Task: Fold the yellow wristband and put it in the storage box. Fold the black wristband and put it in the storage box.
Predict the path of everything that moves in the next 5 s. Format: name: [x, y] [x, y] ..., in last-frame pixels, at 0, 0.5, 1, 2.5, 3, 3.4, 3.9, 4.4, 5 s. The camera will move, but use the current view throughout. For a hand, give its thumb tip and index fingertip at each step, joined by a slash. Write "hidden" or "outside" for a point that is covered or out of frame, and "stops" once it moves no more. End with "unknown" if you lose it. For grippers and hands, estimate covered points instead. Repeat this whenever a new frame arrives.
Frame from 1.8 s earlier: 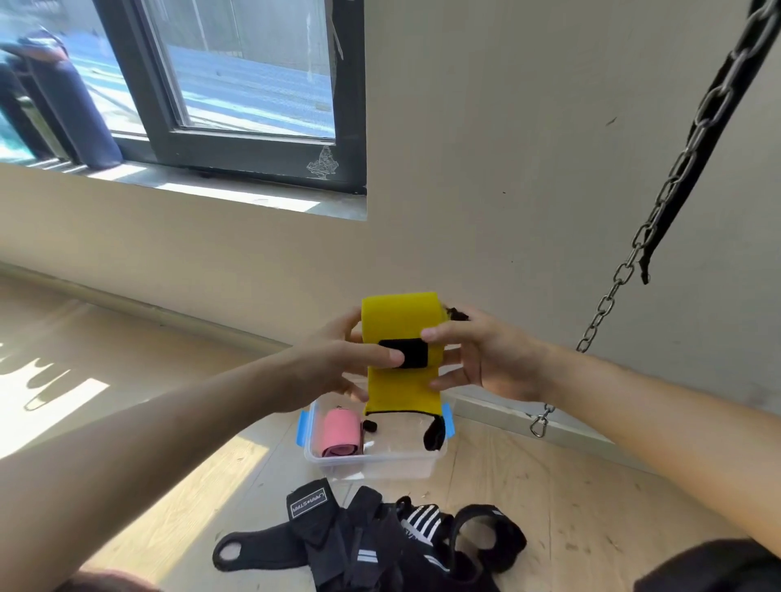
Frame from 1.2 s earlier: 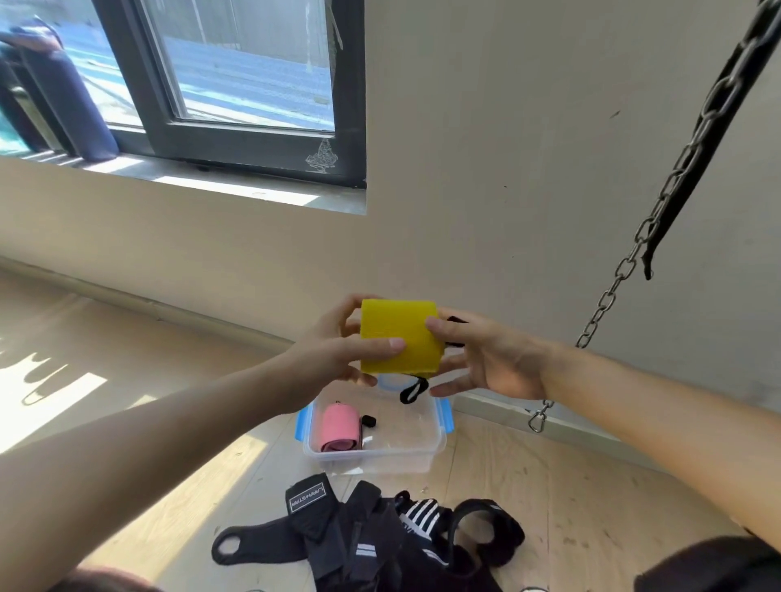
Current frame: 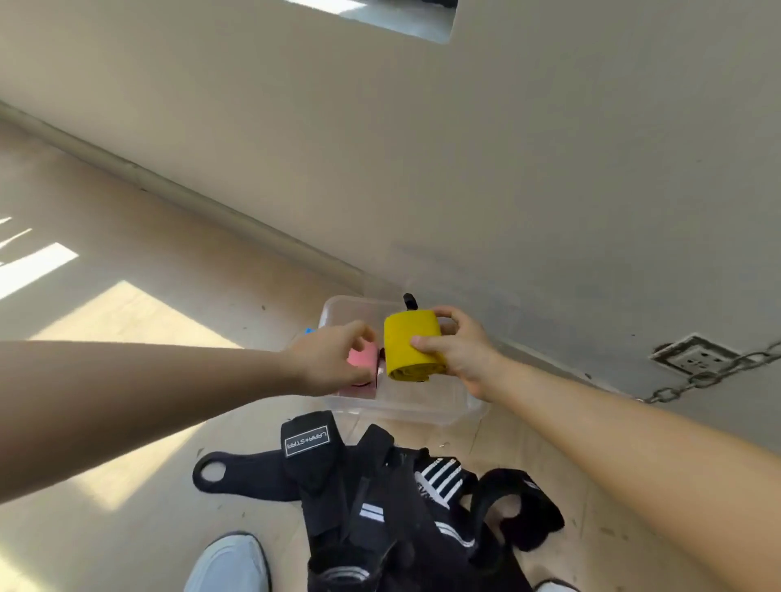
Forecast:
yellow wristband: [412, 344] [395, 358] [392, 358] [405, 376] stops
black wristband with two grey stripes: [345, 571] [345, 571] [345, 571] [345, 571] [363, 570] [360, 575] [353, 573] [358, 590] [309, 538]
black wristband with two grey stripes: [451, 533] [451, 533] [451, 533] [451, 533] [451, 533] [451, 533] [451, 533] [451, 533] [425, 520]
black wrist brace with K logo: hidden hidden hidden [397, 485] [409, 473] [407, 493] [413, 479] [438, 471] [489, 466]
left hand: [375, 370]/[372, 340] [348, 397]/[339, 393] [346, 395]/[335, 394] [346, 469]/[346, 454] [346, 525]/[341, 501] [336, 520]/[331, 510] [375, 487]/[363, 475] [354, 544]/[339, 534] [322, 448]/[311, 454]
right hand: [409, 341]/[427, 312] [392, 359]/[411, 336] [404, 379]/[396, 351] [441, 470]/[439, 471] [483, 458]/[478, 459] [402, 485]/[398, 469] [398, 443]/[392, 446] [450, 456]/[454, 462] [429, 519]/[423, 495]

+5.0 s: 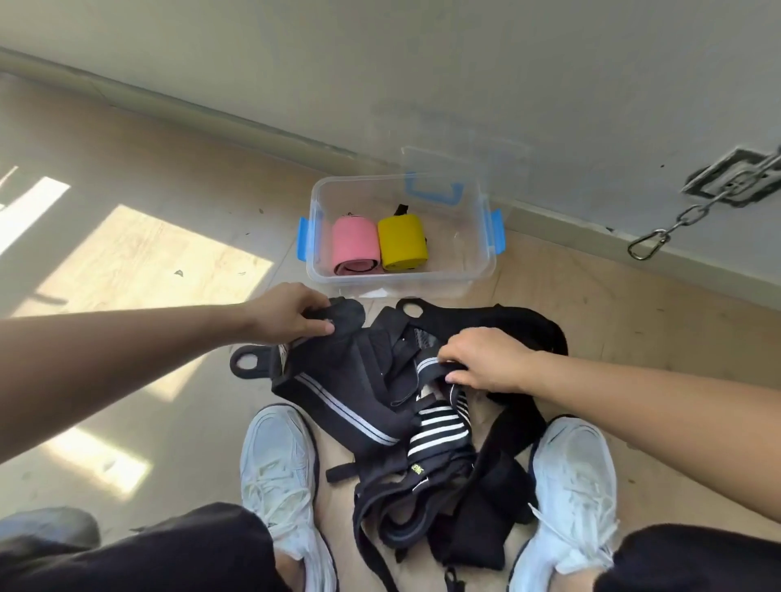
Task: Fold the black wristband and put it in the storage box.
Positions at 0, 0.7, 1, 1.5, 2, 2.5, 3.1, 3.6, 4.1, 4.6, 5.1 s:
black wristband with two grey stripes: [332, 397] [360, 349] [324, 361] [297, 406] [276, 362] [293, 336] [191, 315] [213, 341] [248, 360] [244, 321] [327, 321]
black wristband with two grey stripes: [433, 369] [517, 264] [579, 216] hidden [462, 237] hidden [225, 124] [322, 255] [497, 229] [658, 139] hidden
black wrist brace with K logo: [500, 325] [538, 327] [574, 337] [519, 425] [427, 375] [442, 299] [536, 419] [684, 432] stops
black wrap with multiple white stripes: [438, 430] [453, 386] [448, 452] outside outside [399, 518] [395, 399] [371, 454] [415, 503] [461, 493] [586, 583]
left hand: [333, 324]/[323, 330] [397, 263]/[399, 252] [449, 173]/[433, 160] [431, 183]/[403, 205] [403, 113]/[348, 163] [417, 104]/[368, 147] [258, 137]/[191, 165] [332, 184]/[284, 203] [416, 158]/[356, 197] [368, 158]/[356, 159] [460, 43]/[444, 82]
right hand: [445, 376]/[438, 359] [520, 227]/[514, 239] [558, 152]/[547, 162] [543, 129]/[515, 109] [444, 322]/[442, 283] [430, 298]/[435, 238] [492, 295]/[484, 287] [551, 347]/[516, 299] [480, 140]/[459, 121] [620, 13]/outside outside

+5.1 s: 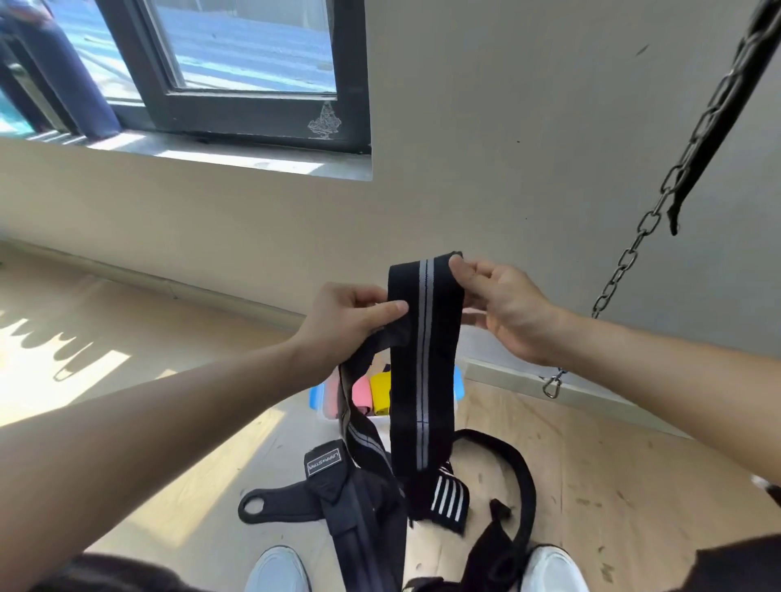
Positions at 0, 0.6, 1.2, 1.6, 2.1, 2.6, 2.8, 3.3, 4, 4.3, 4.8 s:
black wristband with two grey stripes: [351, 415] [316, 399] [366, 419] [367, 425] [347, 424] [343, 427] [348, 425] [356, 405] [323, 430] [348, 412] [342, 390]
black wristband with two grey stripes: [423, 360] [462, 346] [495, 349] [464, 333] [487, 327] [451, 329] [454, 319] [439, 380] [533, 388] [463, 434] [491, 376]
black wrap with multiple white stripes: [444, 494] [427, 439] [460, 390] [424, 427] [388, 456] [378, 547] stops
left hand: [401, 308]/[398, 319] [397, 303]/[376, 321] [472, 337]/[432, 304] [450, 338]/[443, 329] [423, 365]/[421, 359] [435, 359]/[427, 350] [426, 356]/[416, 360] [431, 325]/[435, 329] [400, 347]/[397, 356] [418, 346]/[419, 352] [395, 302]/[373, 317]
right hand: [448, 266]/[434, 276] [453, 291]/[446, 291] [468, 265]/[463, 271] [456, 274]/[448, 276] [479, 260]/[475, 261] [468, 263]/[463, 251] [480, 258]/[478, 249] [443, 339]/[412, 306] [495, 305]/[489, 297] [465, 380]/[449, 370] [469, 289]/[468, 297]

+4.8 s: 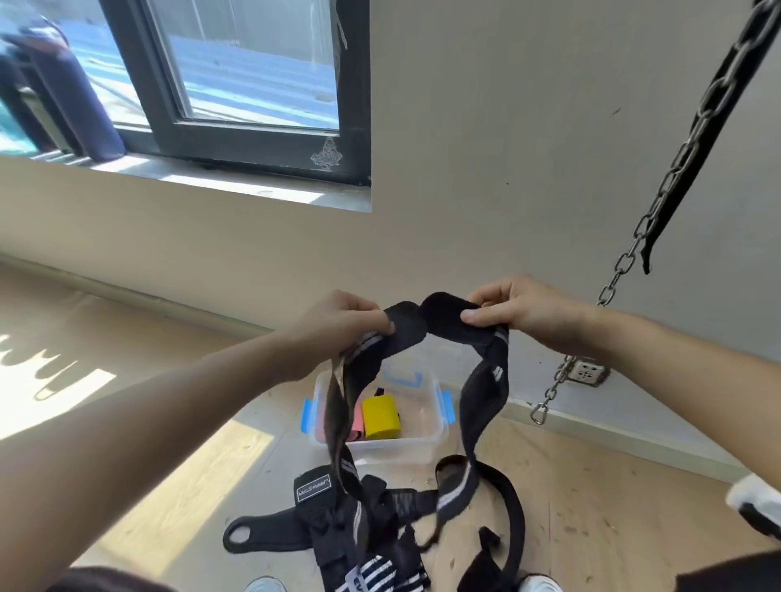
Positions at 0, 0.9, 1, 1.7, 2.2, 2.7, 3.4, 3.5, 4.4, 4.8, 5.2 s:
black wristband with two grey stripes: [342, 415] [425, 396] [408, 346] [370, 429] [388, 406] [382, 427] [363, 438] [371, 435] [385, 411] [413, 386] [444, 352]
black wristband with two grey stripes: [483, 403] [421, 378] [431, 374] [483, 371] [431, 408] [417, 341] [407, 407] [409, 407] [494, 449] [413, 461] [438, 454]
left hand: [394, 331]/[373, 345] [388, 346]/[404, 348] [399, 347]/[413, 351] [381, 351]/[402, 360] [383, 357]/[404, 367] [380, 350]/[396, 364] [395, 376]/[406, 371] [404, 387]/[412, 373] [381, 410]/[386, 401] [408, 351]/[422, 342] [412, 377]/[417, 370]
right hand: [463, 320]/[462, 327] [456, 279]/[433, 284] [460, 278]/[434, 285] [457, 312]/[455, 311] [442, 336]/[434, 327] [429, 353]/[415, 343] [419, 374]/[412, 366] [413, 381]/[412, 352] [498, 392]/[488, 368] [423, 370]/[426, 343] [469, 293]/[470, 297]

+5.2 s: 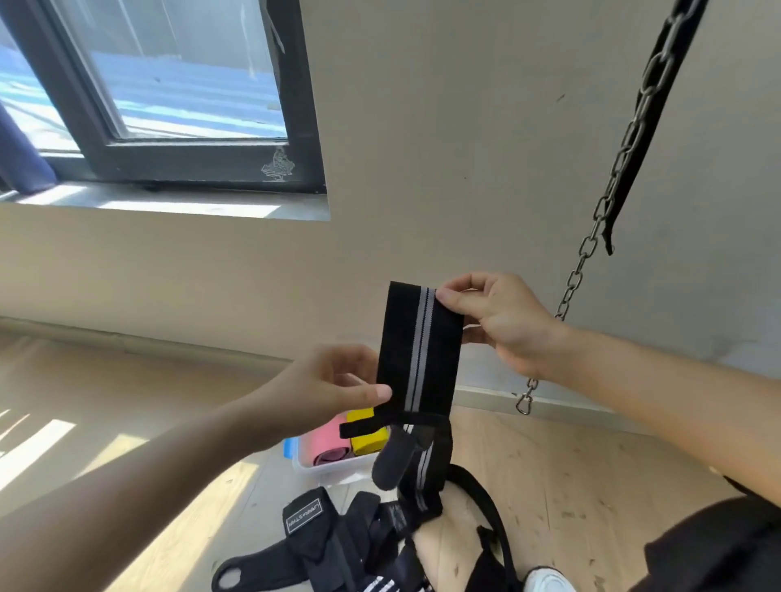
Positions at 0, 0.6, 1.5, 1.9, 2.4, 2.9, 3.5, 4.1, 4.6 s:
black wristband with two grey stripes: [419, 360] [382, 390] [396, 388] [402, 382] [385, 394] [395, 387] [384, 389] [392, 381] [385, 378]
black wristband with two grey stripes: [423, 470] [416, 503] [418, 506] [420, 507] [418, 513] [415, 523] [416, 511] [415, 507] [412, 507]
left hand: [387, 391]/[392, 383] [376, 314]/[378, 309] [368, 312]/[376, 303] [380, 319]/[389, 312] [367, 324]/[367, 315] [378, 333]/[377, 325] [374, 333]/[367, 320] [375, 319]/[380, 331] [373, 335]/[366, 314]
right hand: [437, 295]/[439, 299] [407, 351]/[401, 308] [404, 294]/[390, 303] [403, 317]/[395, 304] [400, 301]/[385, 320] [407, 325]/[394, 311] [397, 301]/[378, 329] [404, 329]/[390, 314] [404, 295]/[378, 326]

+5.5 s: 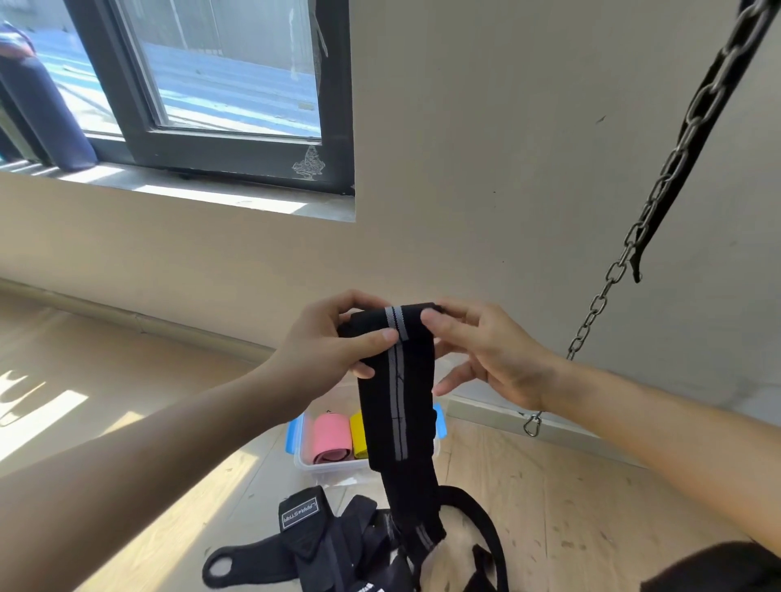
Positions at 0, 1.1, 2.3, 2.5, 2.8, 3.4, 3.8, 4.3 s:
black wristband with two grey stripes: [397, 378] [408, 370] [403, 362] [405, 363] [406, 354] [403, 336] [407, 326] [406, 326]
black wristband with two grey stripes: [421, 531] [431, 538] [433, 510] [444, 496] [433, 501] [414, 469] [420, 442] [409, 433]
left hand: [391, 337]/[390, 319] [394, 347]/[392, 325] [396, 341]/[394, 316] [399, 352]/[392, 314] [401, 334]/[408, 333] [398, 351]/[392, 299] [391, 311]/[408, 314] [400, 352]/[391, 301]
right hand: [421, 320]/[403, 318] [428, 314]/[408, 323] [426, 314]/[399, 328] [423, 327]/[403, 325] [427, 341]/[413, 304] [426, 320]/[408, 308] [428, 341]/[422, 298] [420, 321]/[408, 306]

